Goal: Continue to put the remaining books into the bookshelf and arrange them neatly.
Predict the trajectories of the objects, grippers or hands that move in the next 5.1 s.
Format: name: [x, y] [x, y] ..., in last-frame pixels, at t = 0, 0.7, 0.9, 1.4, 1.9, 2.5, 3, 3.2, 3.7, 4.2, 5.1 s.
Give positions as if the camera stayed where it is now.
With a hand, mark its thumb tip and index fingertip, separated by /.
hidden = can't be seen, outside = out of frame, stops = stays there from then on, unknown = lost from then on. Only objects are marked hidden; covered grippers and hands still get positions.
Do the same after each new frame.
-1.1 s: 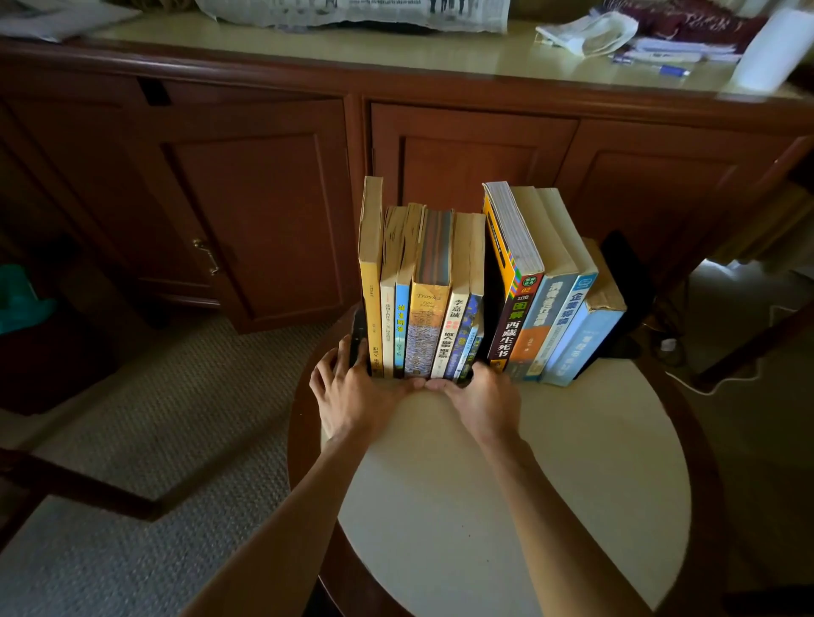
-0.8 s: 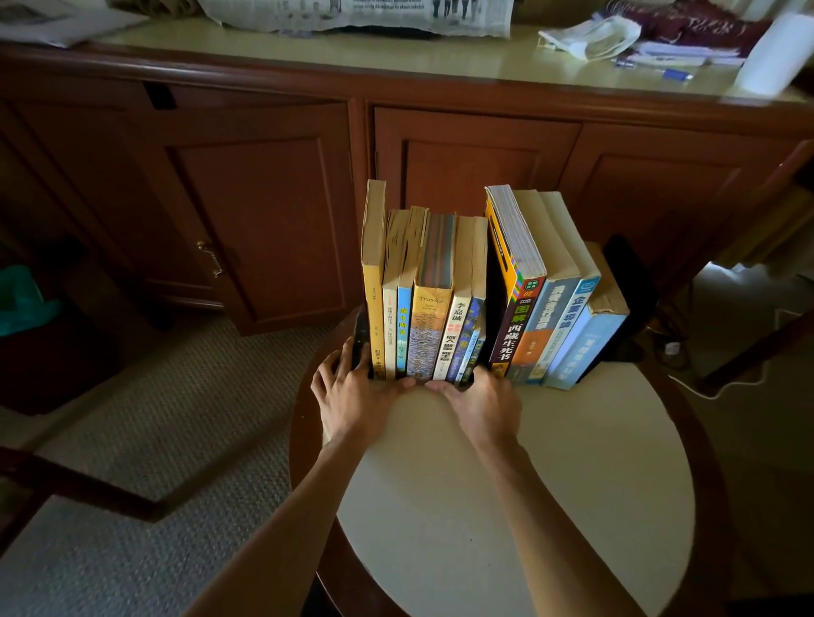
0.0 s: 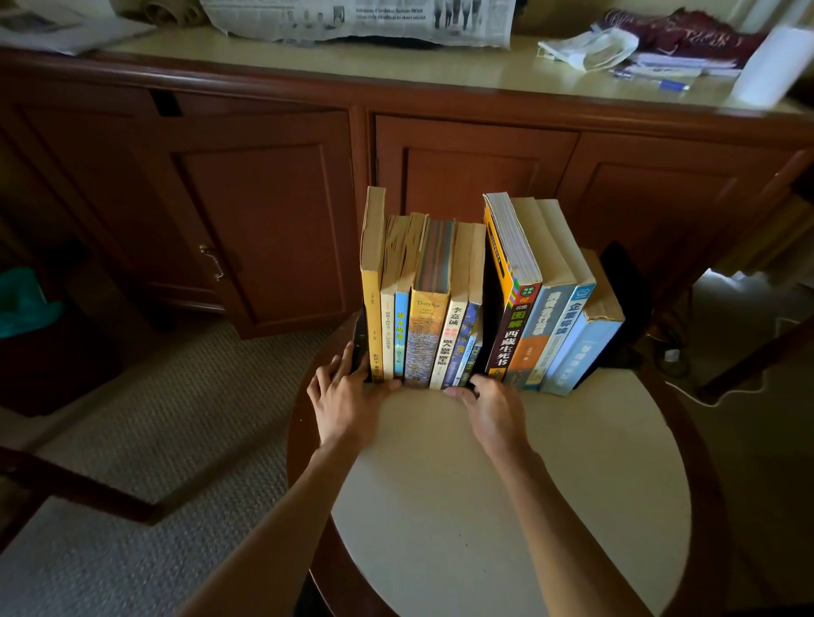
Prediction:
left hand: [394, 378]/[373, 350] [508, 428]/[511, 424] [627, 307]/[624, 258] [578, 308]/[608, 242] [599, 319]/[613, 254] [480, 397]/[479, 403] [478, 402]/[485, 399] [478, 401]/[488, 398] [478, 399]/[487, 397] [497, 388]/[486, 399] [496, 386]/[487, 394]
right hand: [445, 388]/[472, 405] [566, 384]/[585, 389] [554, 383]/[566, 374] [572, 380]/[566, 381] [564, 390]/[569, 386] [522, 392]/[561, 385] [520, 393]/[562, 384] [519, 394]/[562, 383] [514, 385]/[560, 389] [518, 390]/[566, 387] [545, 384]/[564, 383]

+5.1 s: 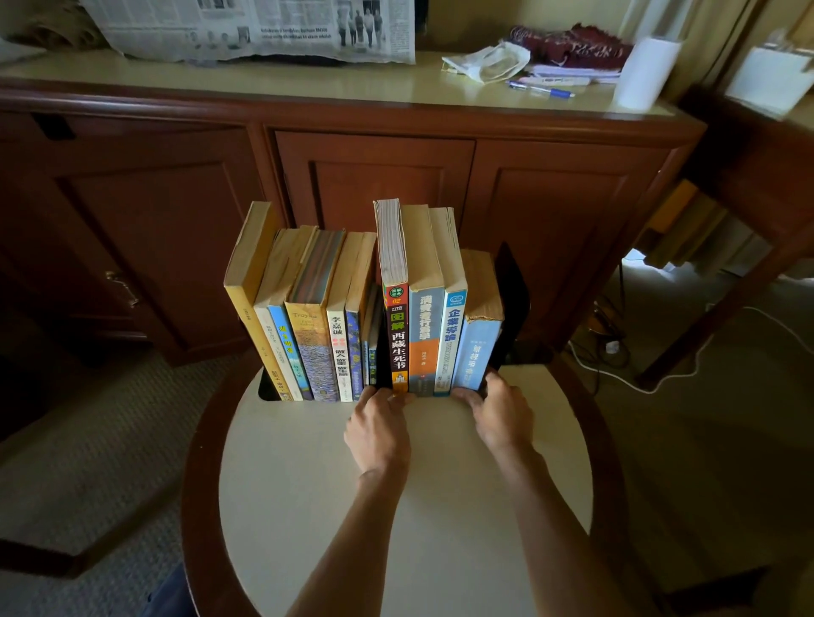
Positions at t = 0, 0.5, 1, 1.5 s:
left hand: [405, 392]/[397, 402] [404, 392]/[399, 402] [401, 392]/[397, 400] [392, 468]/[399, 464]
right hand: [454, 386]/[476, 383] [447, 390]/[474, 380] [447, 388]/[475, 379] [447, 438]/[475, 421]

